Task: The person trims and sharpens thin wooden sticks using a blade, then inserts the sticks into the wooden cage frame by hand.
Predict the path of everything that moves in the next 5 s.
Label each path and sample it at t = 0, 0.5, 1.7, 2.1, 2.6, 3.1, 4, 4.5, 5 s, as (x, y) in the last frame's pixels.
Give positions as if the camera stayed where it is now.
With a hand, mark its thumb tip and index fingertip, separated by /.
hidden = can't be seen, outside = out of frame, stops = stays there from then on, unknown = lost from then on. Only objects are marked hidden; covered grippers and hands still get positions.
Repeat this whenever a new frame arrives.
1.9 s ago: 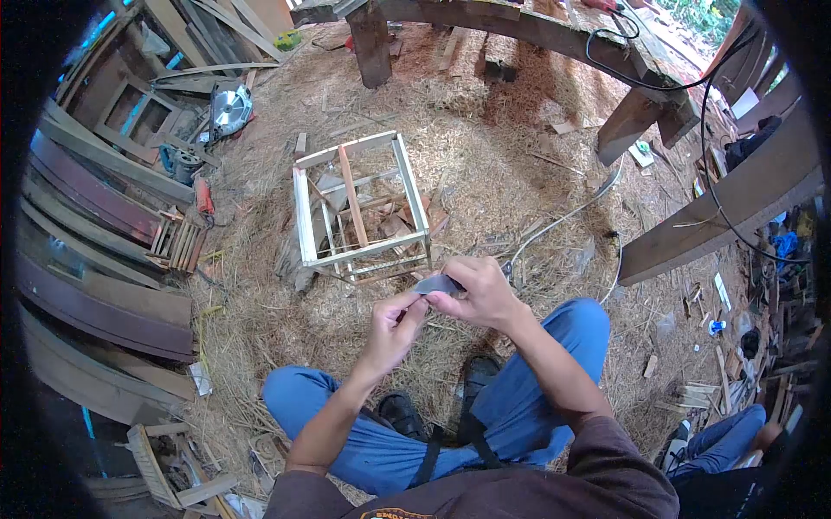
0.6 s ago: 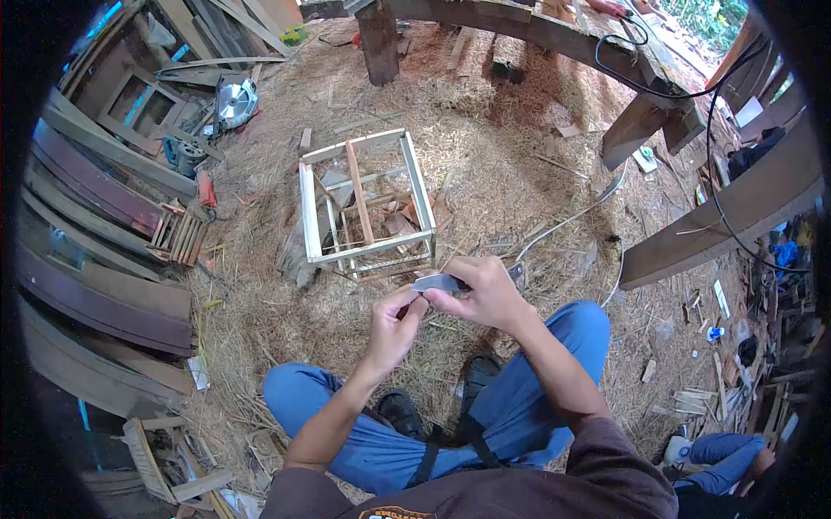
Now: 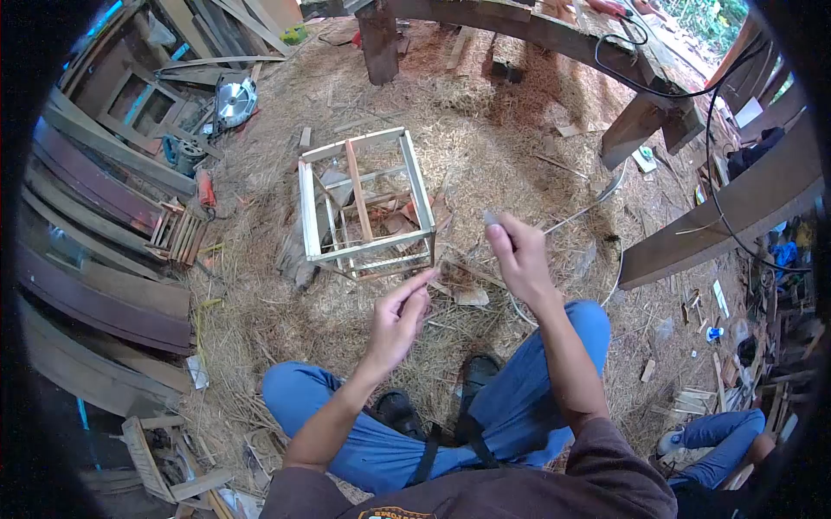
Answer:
knife with dark handle: (495, 227) (480, 231) (465, 238) (442, 261) (440, 263) (442, 261) (448, 245) stops
thin wooden stick: (461, 254) (460, 259) (455, 241) (439, 242) (445, 243) (442, 241) (439, 242) stops
left hand: (427, 292)/(434, 269) (427, 288)/(434, 270) (426, 283)/(440, 275) (420, 281)/(434, 271) (417, 286)/(421, 269) stops
right hand: (487, 228)/(491, 235) (483, 230)/(481, 233) (467, 239)/(470, 242) (444, 259)/(451, 260) (444, 255)/(452, 260) (445, 256)/(452, 261) (444, 256)/(451, 264) (447, 249)/(455, 255) (443, 251)/(452, 255)

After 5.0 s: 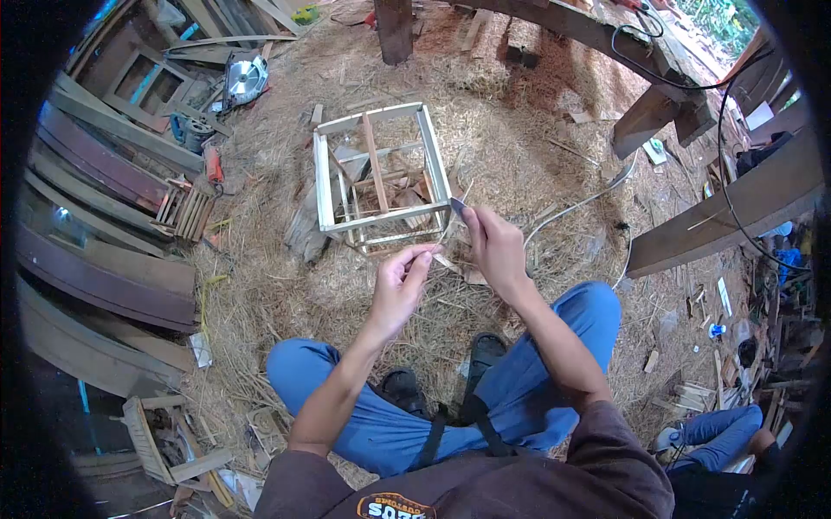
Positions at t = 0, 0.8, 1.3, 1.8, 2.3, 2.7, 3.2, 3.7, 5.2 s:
knife with dark handle: (466, 217) (472, 209) (483, 206) (475, 210) (468, 211) (455, 231) (463, 221) (454, 229) (466, 225)
left hand: (429, 257)/(441, 251) (430, 258)/(436, 247) (430, 258)/(433, 244) (432, 258)/(433, 247) (425, 256)/(427, 248) (427, 255)/(429, 244) (419, 254)/(421, 244) (422, 255)/(423, 246) (435, 257)/(442, 255)
right hand: (462, 222)/(469, 227) (475, 212)/(484, 223) (486, 205)/(492, 218) (474, 218)/(480, 227) (466, 219)/(478, 229) (459, 228)/(470, 240) (470, 220)/(477, 229) (460, 227)/(469, 236) (470, 226)/(479, 235)

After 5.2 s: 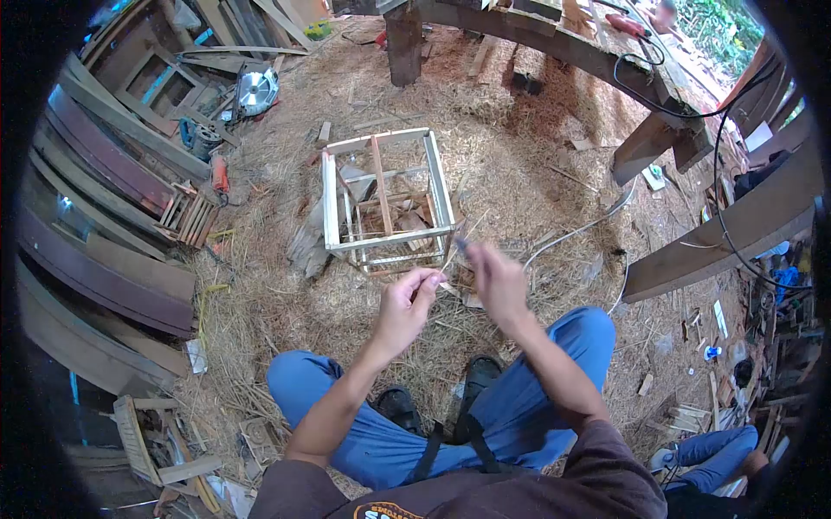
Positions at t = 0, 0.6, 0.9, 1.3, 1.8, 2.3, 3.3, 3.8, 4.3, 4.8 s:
knife with dark handle: (467, 250) (456, 256) (461, 245) (481, 243) (485, 236) (474, 241) (459, 248) (467, 240) stops
thin wooden stick: (461, 243) (468, 239) (460, 236) (463, 256) (473, 243) (473, 225) (475, 219) (483, 217) (489, 219) (491, 216)
right hand: (472, 251)/(479, 260) (460, 255)/(468, 261) (465, 249)/(473, 256) (485, 235)/(479, 244) (492, 238)/(492, 234) (481, 243)/(480, 243) (459, 256)/(463, 252) (469, 245)/(473, 248) (474, 243)/(478, 244) (468, 249)/(472, 249)

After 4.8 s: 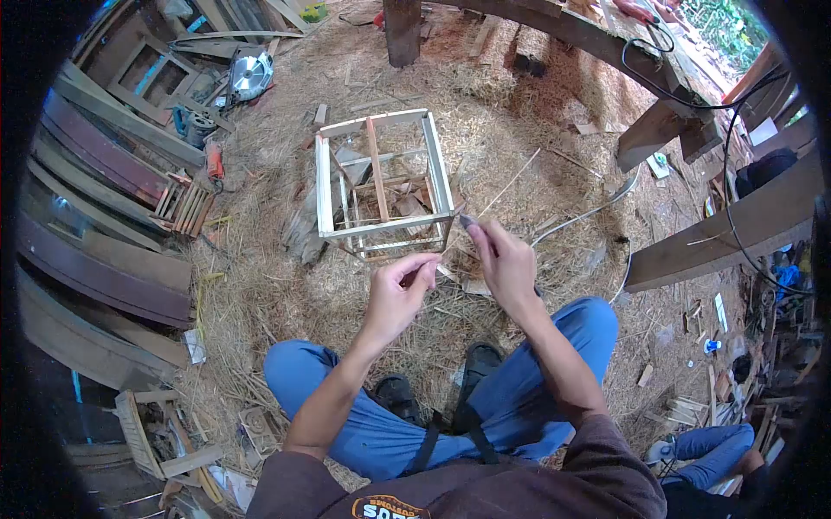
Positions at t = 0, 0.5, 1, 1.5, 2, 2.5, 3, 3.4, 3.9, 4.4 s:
knife with dark handle: (470, 228) (467, 230) (509, 222) (498, 222) (473, 239) (475, 244) (483, 230) (464, 236) (447, 249) (473, 223)
thin wooden stick: (492, 202) (485, 198) (500, 219) (475, 211) (465, 202) (464, 205) (464, 219) (465, 223) (458, 226) (456, 233)
left hand: (431, 269)/(439, 258) (430, 264)/(435, 257) (446, 280)/(452, 274) (436, 266)/(446, 262) (426, 262)/(437, 258) (424, 260)/(432, 254) (424, 266)/(430, 256) (431, 267)/(440, 258) stops
right hand: (468, 238)/(472, 237) (464, 237)/(468, 238) (511, 207)/(496, 210) (487, 220)/(501, 228) (465, 241)/(485, 248) (461, 243)/(486, 252) (481, 226)/(491, 238) (475, 240)/(476, 237) (456, 251)/(459, 248) (475, 227)/(484, 233)

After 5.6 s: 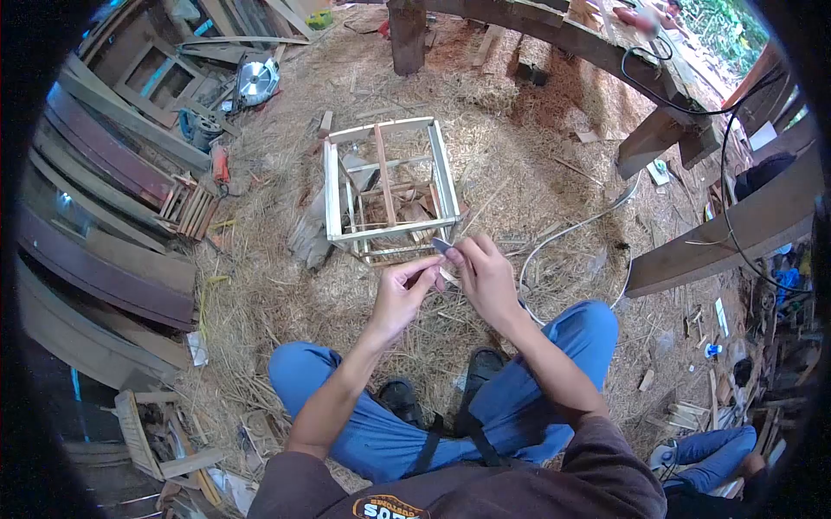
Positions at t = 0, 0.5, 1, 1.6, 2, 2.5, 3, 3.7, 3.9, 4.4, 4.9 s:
knife with dark handle: (448, 250) (478, 227) (473, 229) (467, 234) (475, 228) (471, 240) (489, 243) (464, 279) stops
thin wooden stick: (475, 218) (467, 226) (464, 226) (458, 227) (457, 233) (458, 235) (457, 228) (469, 239) (468, 237) (495, 256) (435, 227)
left hand: (436, 270)/(443, 258) (442, 272)/(448, 258) (440, 274)/(447, 258) (437, 273)/(444, 258) (436, 274)/(444, 260) (433, 274)/(442, 261) (445, 260)/(444, 258) (456, 259)/(459, 249) (445, 258)/(448, 249) (371, 232)/(363, 221) (363, 231)/(328, 220)
right hand: (457, 252)/(459, 251) (478, 233)/(483, 231) (477, 233)/(477, 230) (473, 235)/(473, 231) (474, 230)/(480, 228) (470, 235)/(472, 233) (491, 248)/(493, 240) (479, 239)/(479, 226) (479, 242)/(479, 228) (501, 218)/(497, 213) (443, 238)/(441, 229)

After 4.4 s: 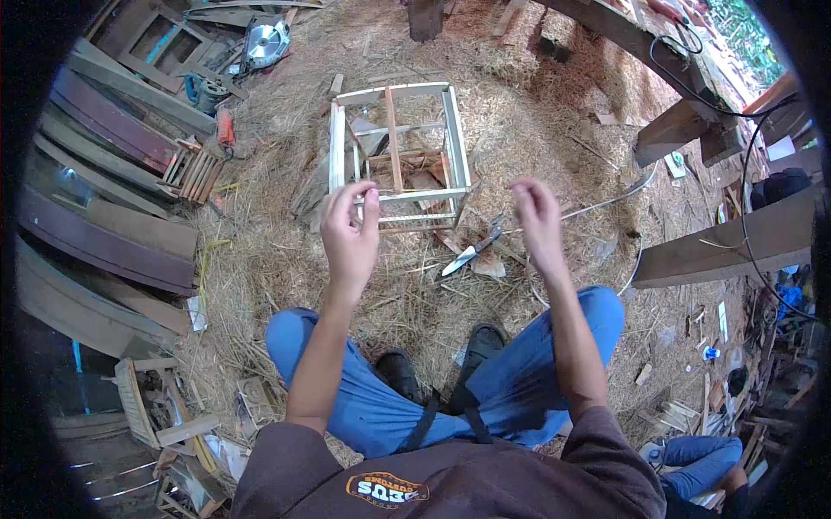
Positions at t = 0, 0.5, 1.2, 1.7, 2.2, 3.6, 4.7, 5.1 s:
wooden cage frame: (399, 156) (404, 149) (430, 245) (446, 247) (448, 248) (443, 223) (449, 229) (450, 231)
thin wooden stick: (505, 232) (444, 197) (453, 192) (475, 216) (443, 238) (479, 317) (487, 322) (477, 320)
left hand: (376, 199)/(368, 187) (367, 197)/(331, 184) (377, 209)/(352, 173) (399, 206)/(385, 173) (414, 209)/(399, 178) (391, 207)/(406, 204) (397, 209)/(410, 208) (402, 212)/(393, 185)
right hand: (515, 192)/(511, 187) (451, 210)/(451, 200) (463, 203)/(460, 208) (478, 211)/(482, 213) (440, 236)/(449, 236) (443, 258)/(455, 260) (446, 264)/(459, 268) (444, 255)/(452, 256)

